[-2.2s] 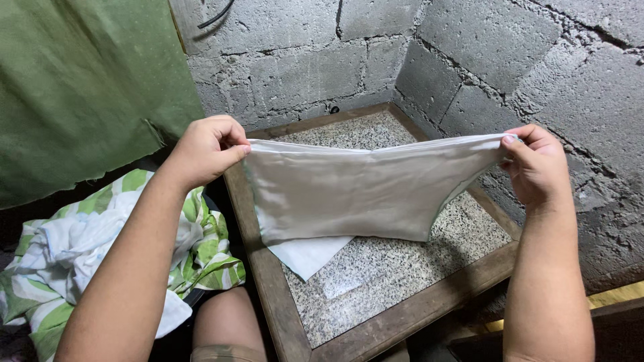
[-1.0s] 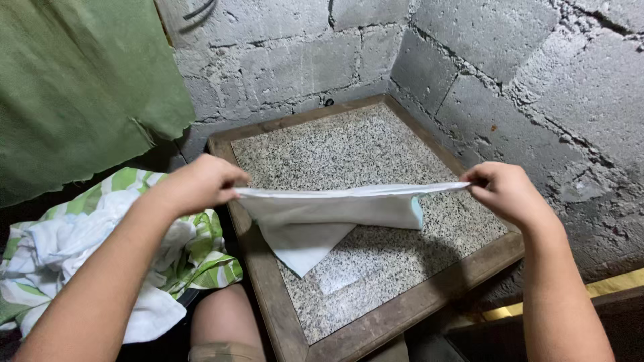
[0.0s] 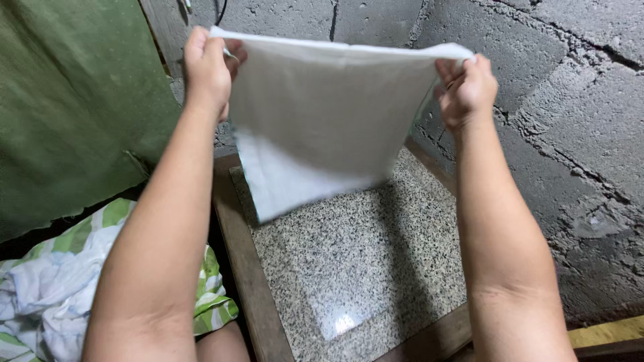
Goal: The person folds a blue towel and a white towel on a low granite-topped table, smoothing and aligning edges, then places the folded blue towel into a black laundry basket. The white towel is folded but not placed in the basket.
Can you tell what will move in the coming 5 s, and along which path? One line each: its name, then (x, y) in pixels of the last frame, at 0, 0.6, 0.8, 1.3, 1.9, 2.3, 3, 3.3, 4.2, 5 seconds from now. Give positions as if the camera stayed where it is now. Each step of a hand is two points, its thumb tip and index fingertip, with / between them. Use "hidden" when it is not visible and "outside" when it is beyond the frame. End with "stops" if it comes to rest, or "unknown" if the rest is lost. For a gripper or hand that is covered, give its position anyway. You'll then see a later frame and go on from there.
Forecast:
white towel with light blue trim: (322, 126) (319, 213) (327, 232) (338, 243) (334, 251) stops
left hand: (219, 44)/(224, 42) (248, 286)/(240, 282) (266, 320)/(262, 313) (302, 361)/(300, 354) (370, 303)/(363, 266) (323, 336)/(299, 296) (307, 287)/(283, 260) (305, 274)/(283, 249) (298, 225)/(282, 202) (305, 202)/(290, 179)
right hand: (465, 60)/(460, 56) (440, 250)/(443, 247) (442, 277)/(445, 274) (475, 289)/(475, 283) (366, 285)/(367, 257) (415, 299)/(432, 269) (387, 260)/(402, 236) (394, 251)/(407, 230) (351, 210)/(357, 190) (324, 187)/(329, 168)

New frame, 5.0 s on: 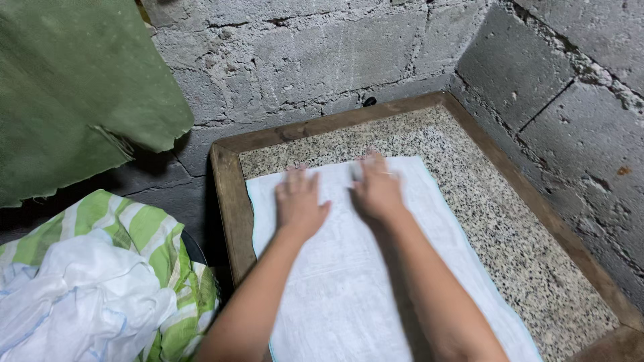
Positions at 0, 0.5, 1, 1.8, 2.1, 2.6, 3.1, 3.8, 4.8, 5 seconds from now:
white towel with light blue trim: (357, 277) (357, 277) (357, 277) (357, 277) (357, 277) (383, 273) (382, 276) (382, 278) (396, 340) (392, 326)
left hand: (331, 202)/(314, 170) (299, 197)/(274, 168) (329, 250)/(304, 208) outside/(347, 338) outside outside outside outside outside outside
right hand: (356, 183)/(363, 158) (374, 177)/(385, 154) (363, 220)/(377, 183) (517, 334)/(543, 309) (521, 335)/(541, 328) (544, 323)/(548, 320) (553, 337)/(543, 328) outside/(549, 349) outside outside

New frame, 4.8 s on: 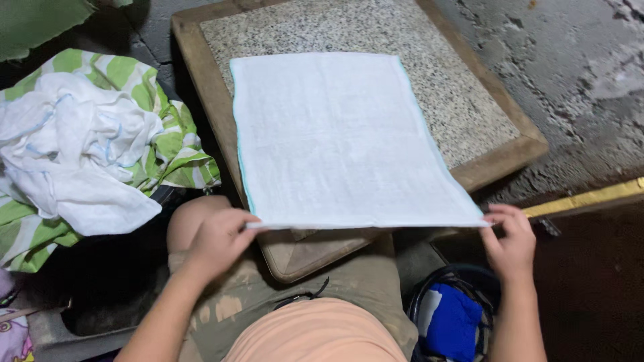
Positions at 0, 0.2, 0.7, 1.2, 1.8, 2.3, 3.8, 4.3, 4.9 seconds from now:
white towel with light blue trim: (334, 143) (332, 135) (334, 141) (338, 163) (339, 149) (329, 131) (326, 114) stops
left hand: (258, 227)/(256, 219) (253, 201)/(249, 203) (254, 217)/(248, 211) (248, 263)/(245, 258) (226, 123)/(223, 124) (226, 89)/(225, 93) (308, 106)/(291, 79) (321, 126)/(309, 94) (281, 143)/(256, 114)
right hand: (483, 225)/(487, 219) (487, 198)/(487, 189) (497, 192)/(495, 190) (489, 242)/(486, 236) (480, 112)/(480, 114) (418, 79)/(420, 85) (347, 105)/(359, 81) (330, 128)/(334, 105) (400, 145)/(421, 121)

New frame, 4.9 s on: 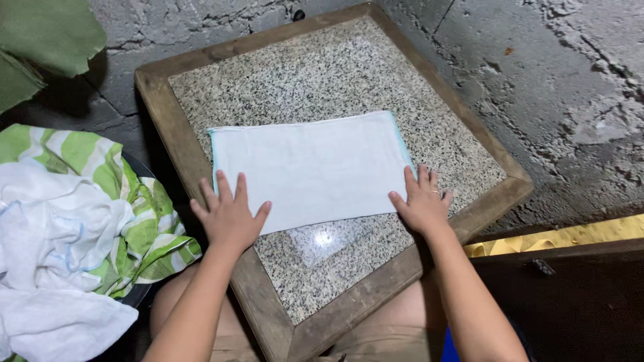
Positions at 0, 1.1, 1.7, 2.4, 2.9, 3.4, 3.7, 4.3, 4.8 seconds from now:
white towel with light blue trim: (314, 173) (314, 173) (314, 173) (317, 179) (308, 170) (320, 174) (316, 172) (323, 178) (325, 181)
left hand: (268, 204)/(240, 174) (298, 160)/(286, 129) (261, 153)/(233, 127) (271, 182)/(256, 154) (274, 194)/(250, 163) (297, 211)/(288, 171) (304, 217)/(290, 181) (320, 183)/(299, 151) (319, 184)/(299, 151)
right hand: (391, 195)/(409, 168) (328, 151)/(335, 127) (366, 141)/(383, 120) (361, 194)/(378, 167) (335, 153)/(344, 124) (320, 177)/(341, 144) (321, 177)/(337, 145) (330, 186)/(343, 154) (334, 176)/(349, 147)

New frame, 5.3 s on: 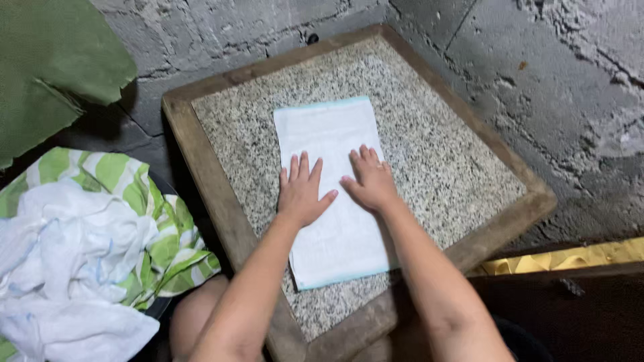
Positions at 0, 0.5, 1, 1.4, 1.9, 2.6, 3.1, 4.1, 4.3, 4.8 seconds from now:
white towel with light blue trim: (334, 189) (333, 183) (332, 184) (333, 189) (336, 193) (331, 209) (331, 195) stops
left hand: (336, 197)/(320, 162) (299, 288)/(300, 265) (299, 241)/(295, 236) (300, 247)/(307, 242) (297, 281)/(297, 272) (285, 264)/(284, 256) (284, 205)/(280, 196) (294, 209)/(278, 184) (347, 235)/(341, 199) (355, 243)/(350, 207)
right hand: (344, 185)/(354, 156) (398, 267)/(395, 250) (404, 240)/(404, 232) (405, 254)/(399, 245) (408, 273)/(404, 263) (406, 256)/(407, 247) (385, 208)/(391, 203) (384, 204)/(392, 200) (385, 204)/(394, 196) (388, 203)/(397, 192)

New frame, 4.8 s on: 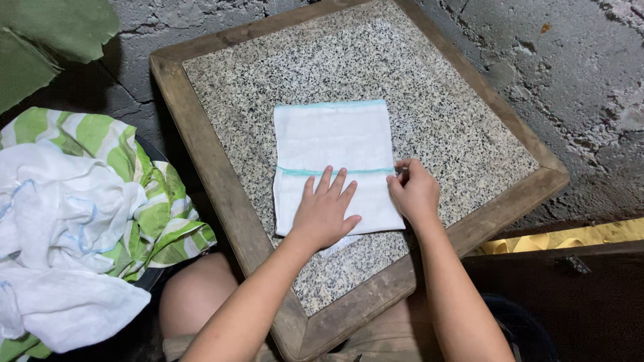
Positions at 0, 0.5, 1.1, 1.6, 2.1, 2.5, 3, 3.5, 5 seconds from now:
white towel with light blue trim: (336, 169) (333, 173) (333, 173) (333, 173) (333, 177) (335, 211) (335, 220) (333, 207) (321, 134)
left hand: (359, 219)/(353, 182) (351, 213)/(352, 178) (313, 216)/(302, 177) (305, 192)/(296, 159) (297, 204)/(296, 195) (293, 315)/(297, 307) (374, 330)/(359, 272) (370, 205)/(354, 211) (285, 176)/(283, 169)
right hand: (391, 178)/(400, 167) (322, 214)/(331, 175) (350, 210)/(368, 175) (377, 190)/(387, 161) (407, 205)/(403, 195) (419, 296)/(416, 288) (397, 289)/(395, 281) (340, 304)/(398, 246) (399, 194)/(387, 183)

